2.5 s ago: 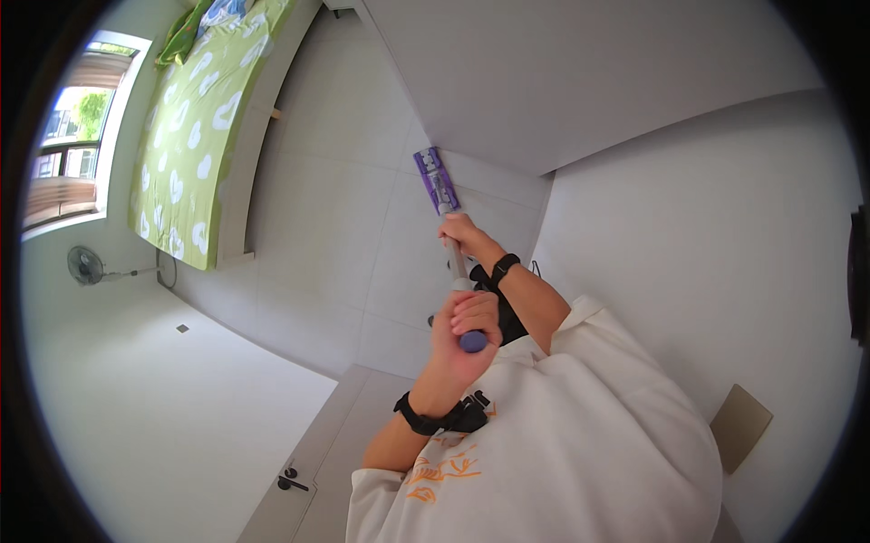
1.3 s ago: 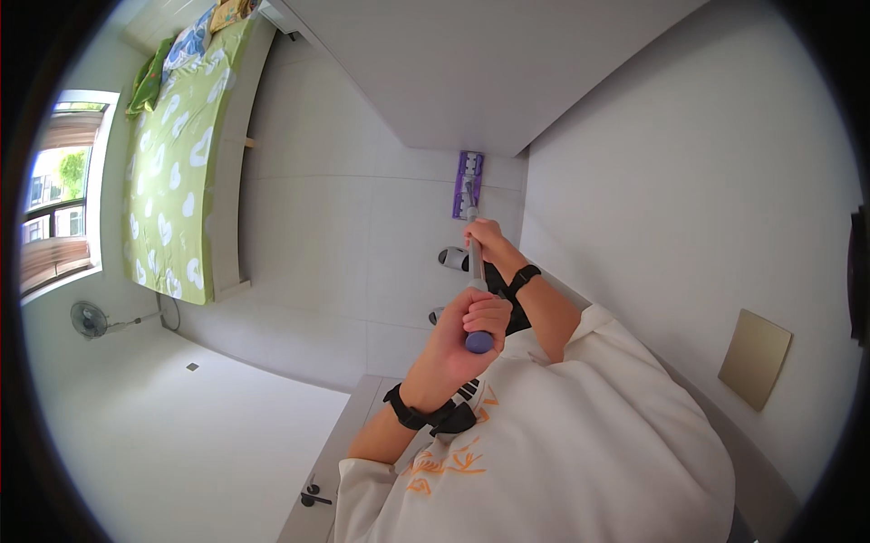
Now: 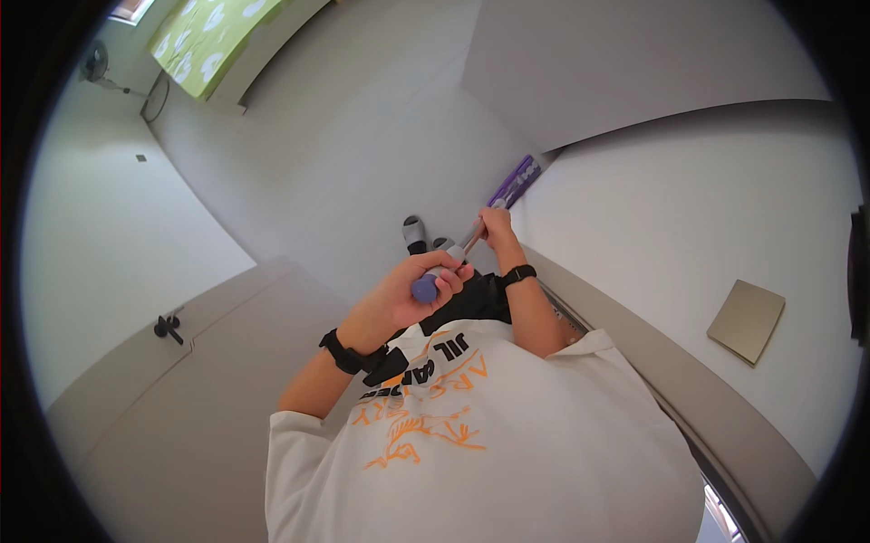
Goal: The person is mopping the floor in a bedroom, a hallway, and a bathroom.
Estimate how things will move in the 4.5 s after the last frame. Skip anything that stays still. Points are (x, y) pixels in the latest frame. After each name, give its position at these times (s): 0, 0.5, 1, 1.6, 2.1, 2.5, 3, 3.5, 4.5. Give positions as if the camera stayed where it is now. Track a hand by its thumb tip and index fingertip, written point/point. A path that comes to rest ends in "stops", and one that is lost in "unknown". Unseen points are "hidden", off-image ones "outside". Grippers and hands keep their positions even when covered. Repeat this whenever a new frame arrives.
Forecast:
purple flat mop with grey handle: (473, 238) (437, 282) (485, 300) (412, 253) (392, 345) (385, 341) (428, 334) (453, 348) (479, 332)
left hand: (454, 261)/(458, 266) (416, 334)/(428, 326) (510, 362)/(519, 350) (409, 301)/(415, 294) (421, 386)/(420, 381) (400, 393)/(396, 383) (475, 382)/(476, 389) (527, 391)/(529, 394) (510, 389)/(513, 379)
right hand: (481, 211)/(482, 214) (446, 246)/(449, 243) (455, 255)/(455, 253) (410, 212)/(415, 212) (385, 328)/(385, 324) (373, 311)/(369, 302) (403, 312)/(396, 304) (417, 308)/(412, 304) (452, 293)/(450, 284)

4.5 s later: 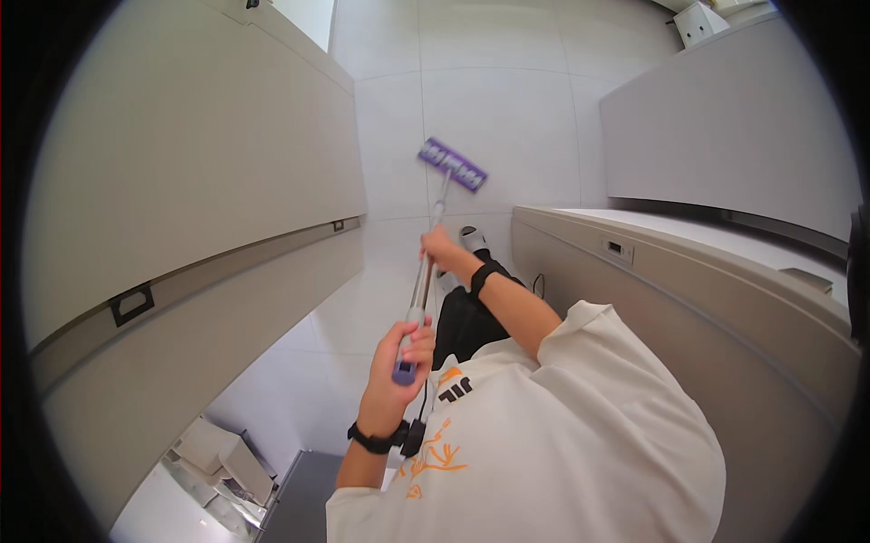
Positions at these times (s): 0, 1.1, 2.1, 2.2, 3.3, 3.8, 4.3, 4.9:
purple flat mop with grey handle: (426, 271) (426, 336) (428, 341) (430, 341) (435, 363) (430, 400) (428, 465) (398, 428)
left hand: (417, 323)/(428, 318) (408, 406)/(408, 404) (441, 410)/(444, 402) (453, 406)/(454, 401) (430, 432)/(434, 420) (431, 463)/(434, 453) (426, 512)/(427, 510) (400, 479)/(404, 478)
right hand: (426, 236)/(429, 229) (439, 289)/(444, 286) (425, 295)/(428, 296) (419, 297)/(421, 300) (431, 315)/(434, 308) (426, 358)/(424, 354) (430, 430)/(433, 428) (389, 387)/(389, 386)

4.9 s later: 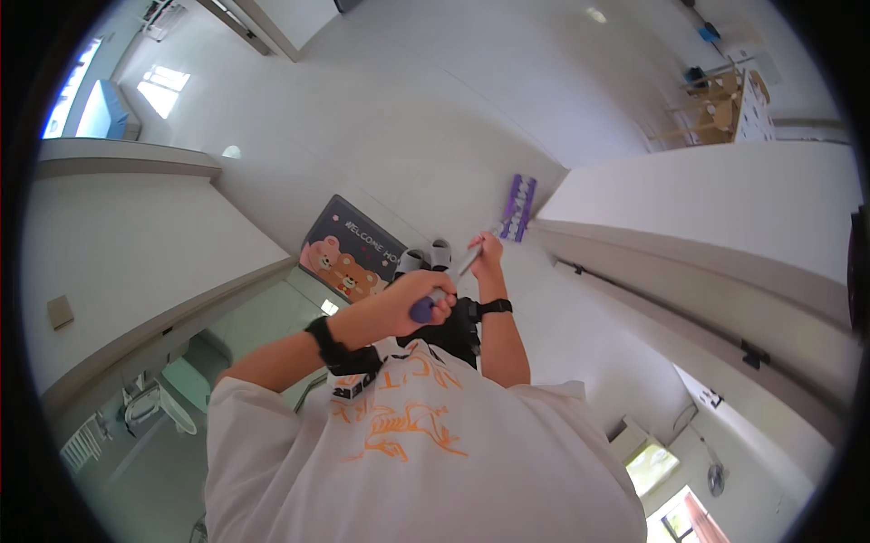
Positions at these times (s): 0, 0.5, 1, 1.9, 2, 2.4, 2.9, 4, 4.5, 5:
purple flat mop with grey handle: (469, 258) (398, 267) (397, 217) (399, 177) (399, 183) (398, 183) (392, 188) (406, 181) (378, 198) (379, 212)
left hand: (454, 291)/(450, 293) (399, 312)/(398, 315) (365, 281)/(378, 275) (337, 336)/(341, 331) (336, 334)/(339, 329) (335, 328)/(335, 323) (316, 331)/(316, 325) (353, 347)/(353, 342) (370, 368)/(371, 364) (381, 359)/(383, 354)
right hand: (483, 229)/(486, 234) (399, 233)/(401, 233) (403, 205)/(407, 208) (404, 158)/(404, 162) (406, 164)/(406, 167) (405, 168)/(405, 173) (397, 172)/(398, 177) (414, 168)/(413, 172) (384, 187)/(385, 191) (383, 205)/(385, 208)

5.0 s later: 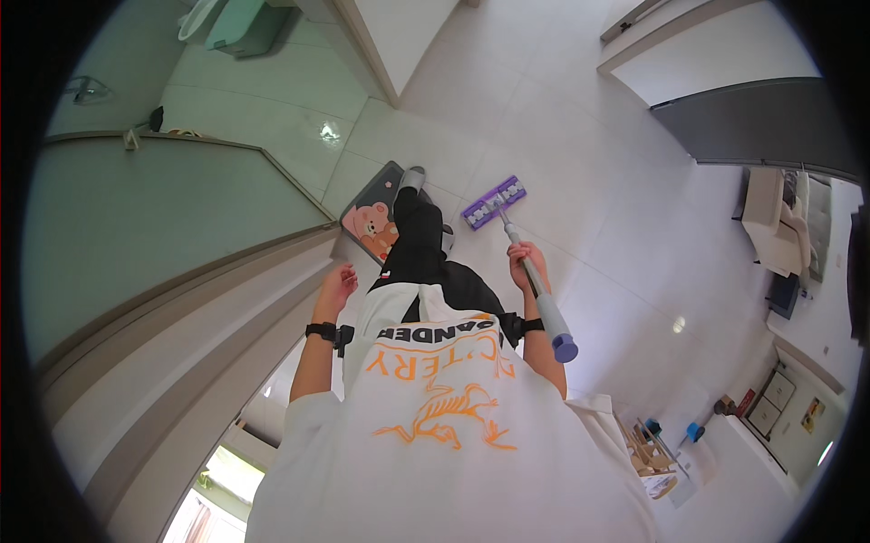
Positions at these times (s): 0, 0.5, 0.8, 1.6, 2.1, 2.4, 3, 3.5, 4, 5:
purple flat mop with grey handle: (515, 239) (514, 241) (507, 238) (455, 112) (361, 79) (344, 98) (463, 189) (486, 205) (367, 127) (451, 160)
left hand: (347, 268)/(352, 267) (359, 250)/(365, 248) (470, 262)/(502, 236) (441, 99)/(433, 90) (358, 67)/(353, 62) (370, 117)/(363, 111) (436, 229)/(440, 214) (475, 205)/(466, 194) (365, 150)/(355, 138) (423, 167)/(414, 153)
right hand: (523, 241)/(521, 245) (519, 243)/(516, 247) (516, 238)/(512, 241) (466, 136)/(466, 140) (377, 93)/(379, 96) (353, 103)/(353, 108) (474, 183)/(473, 189) (496, 208)/(495, 210) (372, 124)/(370, 126) (466, 164)/(469, 168)

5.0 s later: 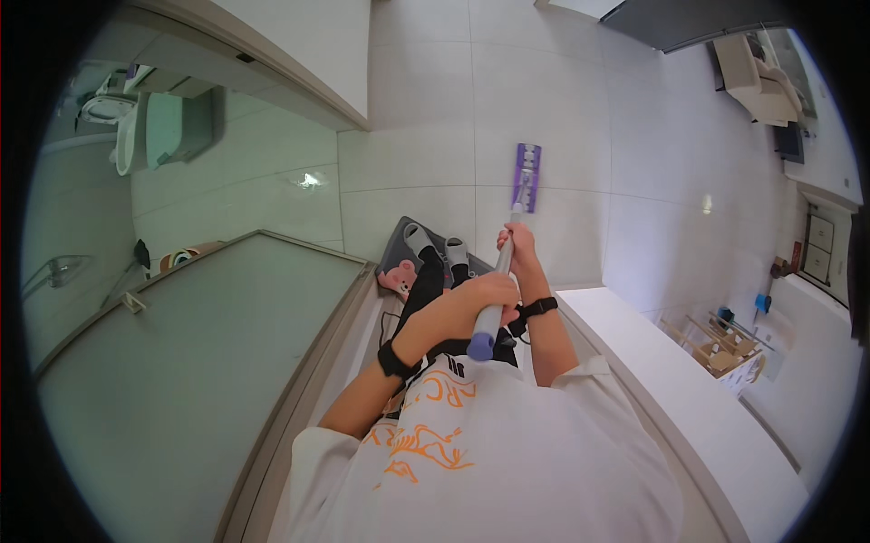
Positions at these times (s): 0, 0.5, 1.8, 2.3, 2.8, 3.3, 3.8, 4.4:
purple flat mop with grey handle: (506, 255) (430, 256) (402, 267) (395, 246) (390, 264) (410, 316) (406, 302) (525, 238)
left hand: (515, 320)/(505, 315) (454, 319)/(441, 318) (456, 328)/(448, 323) (442, 304)/(438, 299) (442, 326)/(437, 323) (452, 382)/(452, 378) (466, 361)/(456, 358) (443, 228)/(463, 203)
right hand: (502, 225)/(507, 226) (424, 224)/(425, 223) (384, 238)/(390, 237) (378, 219)/(384, 220) (371, 235)/(374, 234) (388, 285)/(393, 282) (384, 268)/(389, 268) (524, 208)/(526, 215)

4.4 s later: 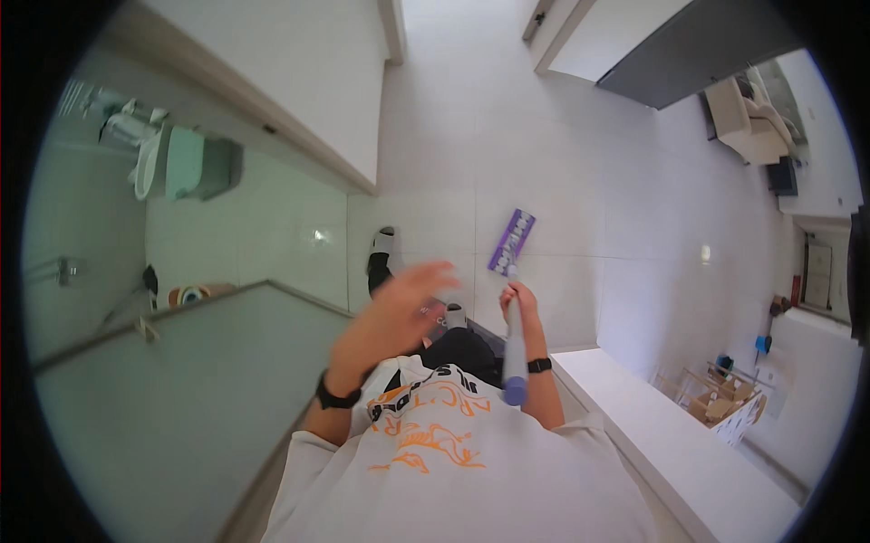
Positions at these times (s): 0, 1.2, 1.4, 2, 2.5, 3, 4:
purple flat mop with grey handle: (514, 310) (505, 389) (499, 395) (492, 375) (431, 382) (409, 392) (406, 381)
left hand: (433, 306)/(450, 286) (257, 88)/(268, 92) (261, 90)/(271, 95) (260, 81)/(276, 88) (293, 103)/(300, 111) (284, 105)/(293, 113) (275, 129)/(280, 138)
right hand: (514, 282)/(516, 288) (513, 373)/(510, 377) (510, 379)/(506, 383) (506, 361)/(502, 364) (450, 366)/(446, 368) (422, 378)/(420, 381) (419, 369)/(416, 372)

